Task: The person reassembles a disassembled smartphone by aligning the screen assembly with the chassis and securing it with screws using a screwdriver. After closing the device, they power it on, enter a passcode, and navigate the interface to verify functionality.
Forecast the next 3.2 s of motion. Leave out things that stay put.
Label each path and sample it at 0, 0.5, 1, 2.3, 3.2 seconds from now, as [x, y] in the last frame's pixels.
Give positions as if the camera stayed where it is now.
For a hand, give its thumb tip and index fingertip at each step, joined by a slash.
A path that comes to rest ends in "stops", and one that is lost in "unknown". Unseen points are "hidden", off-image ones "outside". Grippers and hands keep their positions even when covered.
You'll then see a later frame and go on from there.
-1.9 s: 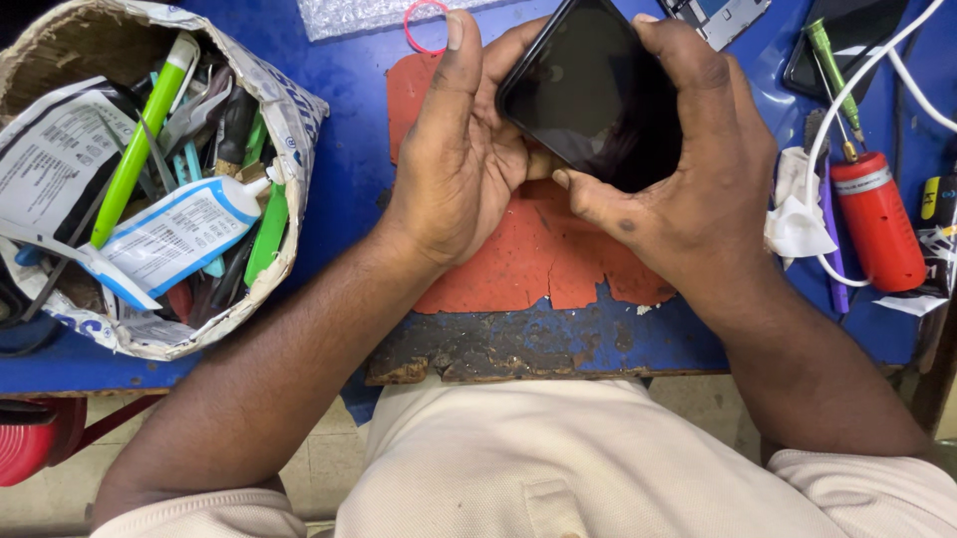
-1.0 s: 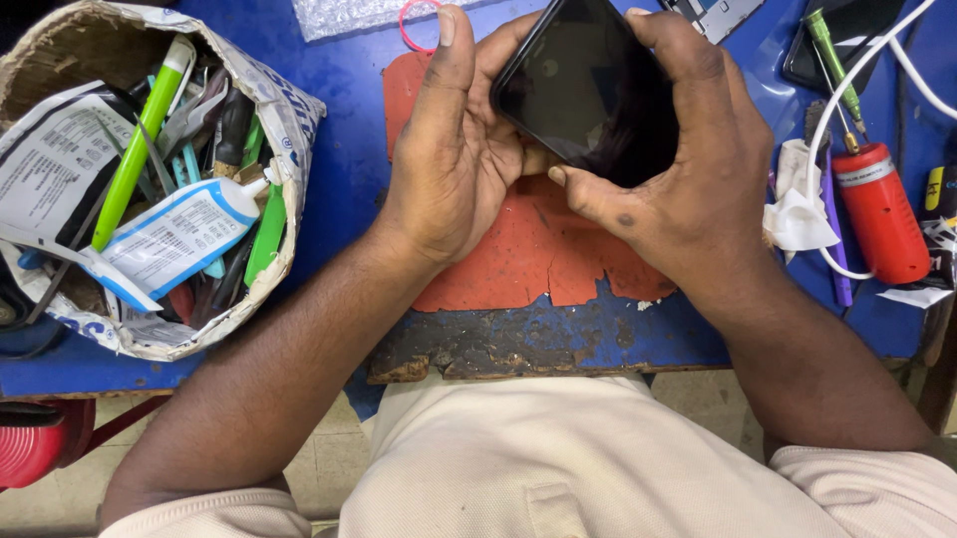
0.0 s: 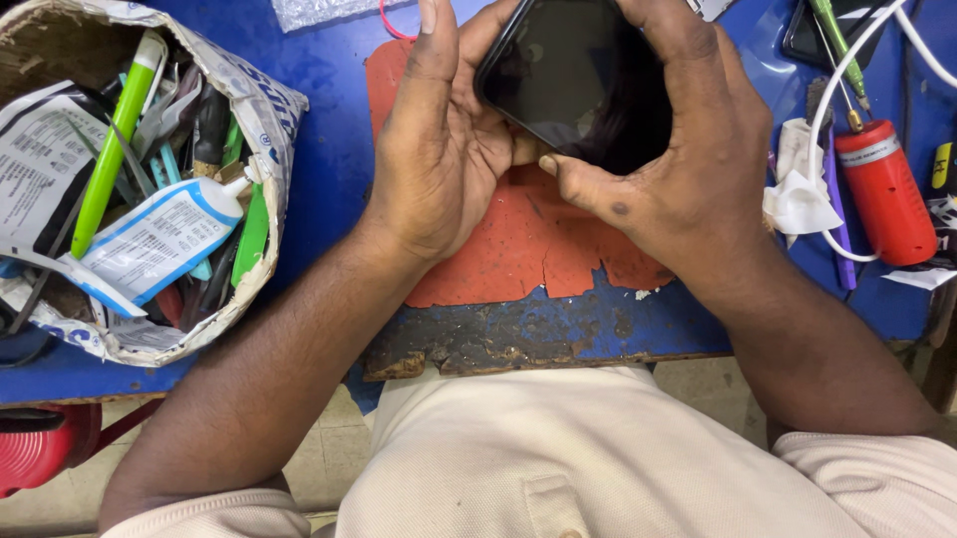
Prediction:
black smartphone: [592, 78] [595, 79] [519, 85] [498, 100] [504, 102]
left hand: outside [421, 1]/[548, 0] outside/[544, 21] outside/[538, 44] outside/[557, 42]
right hand: [557, 167]/[632, 21] [561, 167]/[639, 27] [637, 137]/outside [678, 121]/[647, 107] [662, 111]/[632, 94]

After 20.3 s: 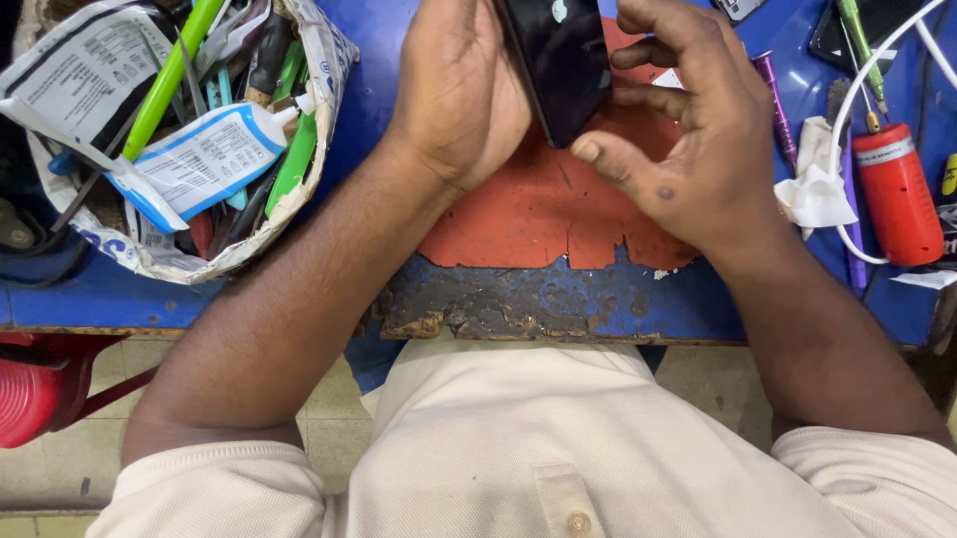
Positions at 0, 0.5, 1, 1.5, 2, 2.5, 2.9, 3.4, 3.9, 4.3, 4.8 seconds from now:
black smartphone: [556, 22] [591, 47] [706, 70] [733, 39] [718, 41] [694, 60] [591, 32] [566, 49] [529, 70] [548, 83] [550, 56]
left hand: outside outside/[582, 7] unknown
right hand: [575, 143]/[633, 20] [592, 148]/[649, 5] [760, 147]/[688, 58] [841, 142]/[699, 37] [805, 154]/[696, 74] [756, 171]/[666, 45] [595, 149]/outside [552, 181]/[684, 24] [573, 212]/[550, 186] [587, 188]/[605, 82] [553, 197]/[634, 58]

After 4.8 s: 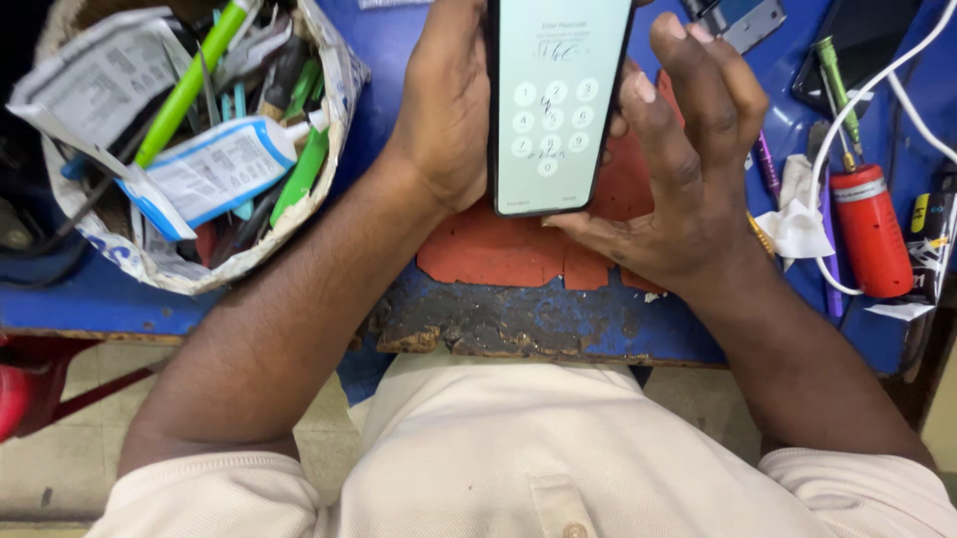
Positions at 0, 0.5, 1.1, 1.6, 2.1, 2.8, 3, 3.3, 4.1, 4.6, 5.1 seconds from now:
black smartphone: [556, 87] [570, 67] [550, 51] [540, 52] [540, 53] [548, 61] stops
left hand: outside/[594, 7] outside outside outside outside outside outside outside outside outside outside
right hand: [553, 217]/[636, 94] [560, 213]/[699, 58] [605, 175]/[727, 39] [613, 152]/[673, 69] [604, 156]/[645, 81] [570, 172]/[604, 88] [561, 185]/[596, 86] [563, 176]/[602, 82] [556, 182]/[587, 76] [598, 149]/[583, 121] [602, 149]/[588, 115]

